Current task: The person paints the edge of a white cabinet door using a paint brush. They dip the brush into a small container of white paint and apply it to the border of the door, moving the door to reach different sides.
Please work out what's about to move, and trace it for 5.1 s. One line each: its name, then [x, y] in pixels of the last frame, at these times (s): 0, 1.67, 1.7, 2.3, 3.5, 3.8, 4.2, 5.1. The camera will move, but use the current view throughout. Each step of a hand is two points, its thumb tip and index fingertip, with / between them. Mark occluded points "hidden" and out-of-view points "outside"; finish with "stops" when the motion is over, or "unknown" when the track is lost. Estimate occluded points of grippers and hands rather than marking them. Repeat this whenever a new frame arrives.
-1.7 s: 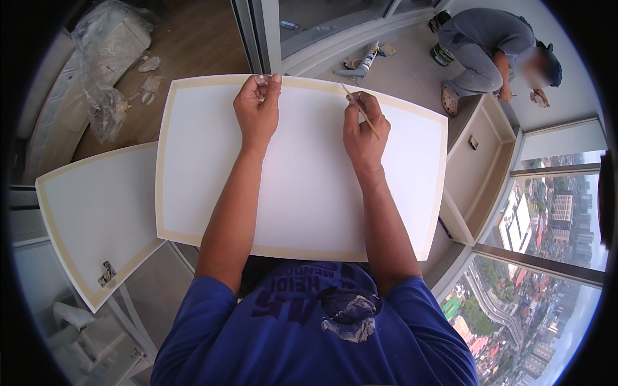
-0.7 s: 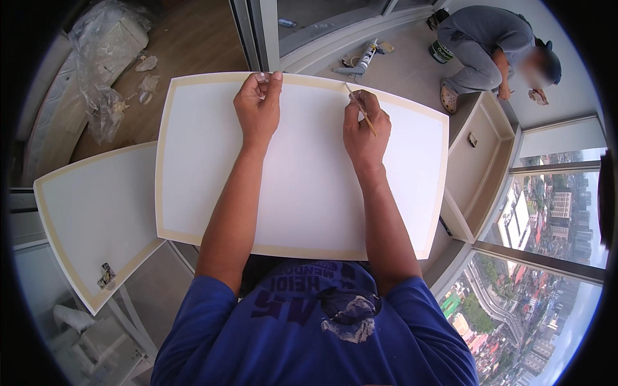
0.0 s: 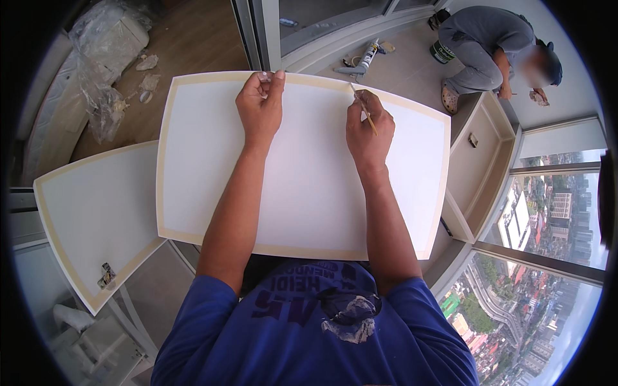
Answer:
thin wooden-handled paint brush: [364, 109] [372, 114] [371, 113] [366, 109] [387, 114] [362, 112] [335, 105] [324, 101]
right hand: [358, 102]/[359, 93] [368, 108]/[368, 99] [366, 108]/[366, 98] [363, 105]/[364, 96] [384, 110]/[384, 101] [357, 106]/[358, 96] [330, 102]/[328, 90] [319, 97]/[317, 86]

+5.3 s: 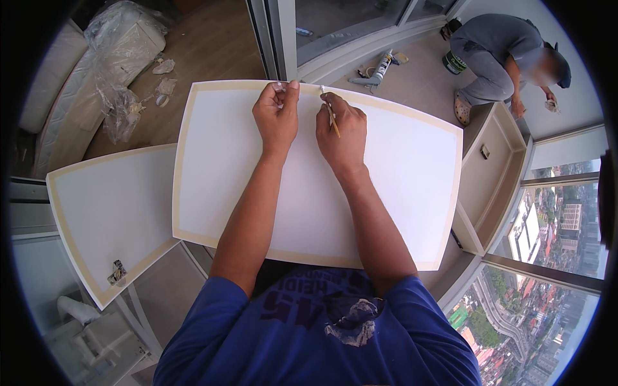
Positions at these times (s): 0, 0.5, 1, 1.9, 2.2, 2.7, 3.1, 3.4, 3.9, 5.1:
thin wooden-handled paint brush: [330, 112] [369, 120] [381, 125] [410, 129] [407, 128] [403, 128] [406, 128] [391, 125] [414, 131] [397, 131]
right hand: [327, 108]/[326, 97] [364, 115]/[365, 105] [379, 120]/[379, 109] [406, 124]/[406, 119] [402, 120]/[403, 118] [398, 119]/[399, 118] [399, 119]/[399, 118] [386, 117]/[386, 114] [410, 123]/[410, 123] [394, 125]/[395, 114]

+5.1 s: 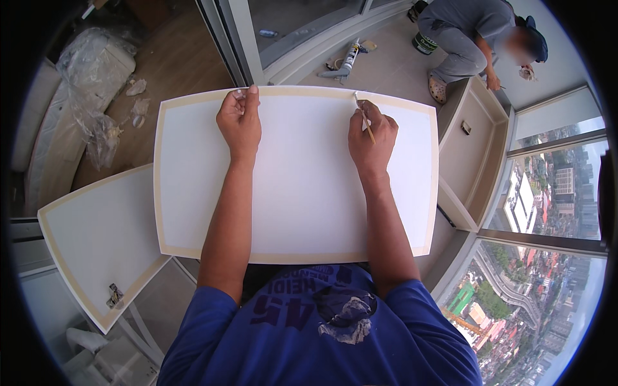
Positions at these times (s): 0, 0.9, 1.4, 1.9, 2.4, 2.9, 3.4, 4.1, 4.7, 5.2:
white cabinet door with taped border: [298, 169] [298, 170] [301, 173] [309, 176] [305, 173] stops
thin wooden-handled paint brush: [365, 119] [445, 162] [436, 164] [433, 159] [435, 160] [430, 165] [445, 150] [442, 124] stops
left hand: [254, 88]/[255, 96] [245, 88]/[249, 96] [240, 89]/[242, 97] [241, 89]/[242, 96] [284, 96]/[279, 101] [301, 87]/[295, 95] [381, 157]/[379, 148] stops
right hand: [361, 112]/[361, 102] [436, 157]/[447, 150] [427, 159]/[439, 151] [420, 158]/[438, 147] [420, 160]/[438, 148] [416, 166]/[437, 152] [442, 143]/[440, 133] [436, 117]/[432, 111] stops

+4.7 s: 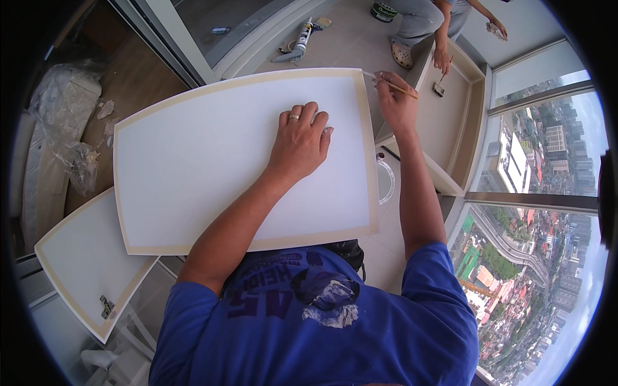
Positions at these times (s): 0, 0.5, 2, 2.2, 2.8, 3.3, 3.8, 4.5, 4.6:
thin wooden-handled paint brush: [390, 84] [389, 81] [396, 94] [400, 104] [405, 131] [409, 161] [410, 167] [409, 180] [410, 181]
right hand: [382, 79]/[378, 74] [379, 77]/[377, 71] [386, 89]/[383, 90] [391, 100]/[388, 102] [396, 130]/[394, 136] [400, 161]/[397, 166] [400, 169]/[394, 174] [400, 179]/[394, 180] [401, 179]/[394, 181]

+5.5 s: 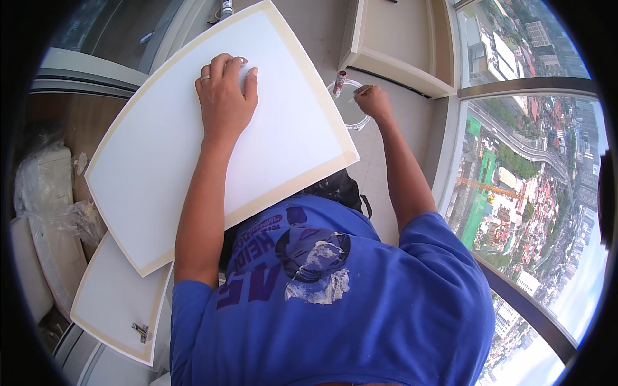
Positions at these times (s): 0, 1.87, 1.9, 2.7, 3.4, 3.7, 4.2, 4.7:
white cabinet door with taped border: [216, 133] [223, 136] [222, 136] [214, 141] [212, 145] stops
thin wooden-handled paint brush: [359, 93] [369, 126] [369, 127] [402, 112] [395, 109] [390, 100] [388, 100] [387, 93]
right hand: [358, 94]/[359, 92] [366, 125]/[366, 124] [366, 127]/[367, 125] [386, 113]/[381, 104] [383, 112]/[378, 106] [377, 105]/[372, 97] [374, 105]/[370, 97] [370, 100]/[367, 90]

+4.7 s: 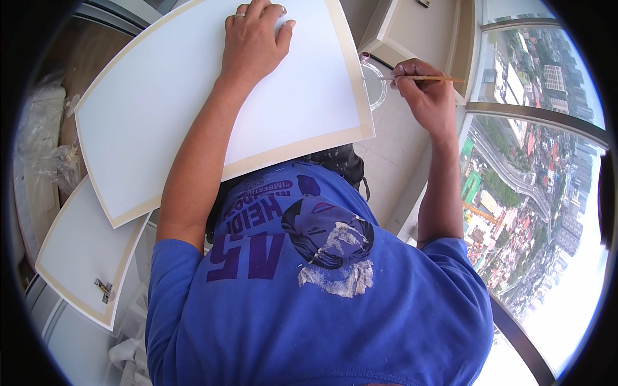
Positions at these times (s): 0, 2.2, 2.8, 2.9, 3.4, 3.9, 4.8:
thin wooden-handled paint brush: [414, 77] [409, 53] [406, 56] [404, 52] [408, 62] [399, 45] [404, 65]
right hand: [397, 79]/[395, 70] [392, 50]/[388, 44] [391, 56]/[387, 50] [390, 51]/[385, 44] [390, 63]/[386, 56] [383, 44]/[381, 38] [386, 65]/[383, 59]

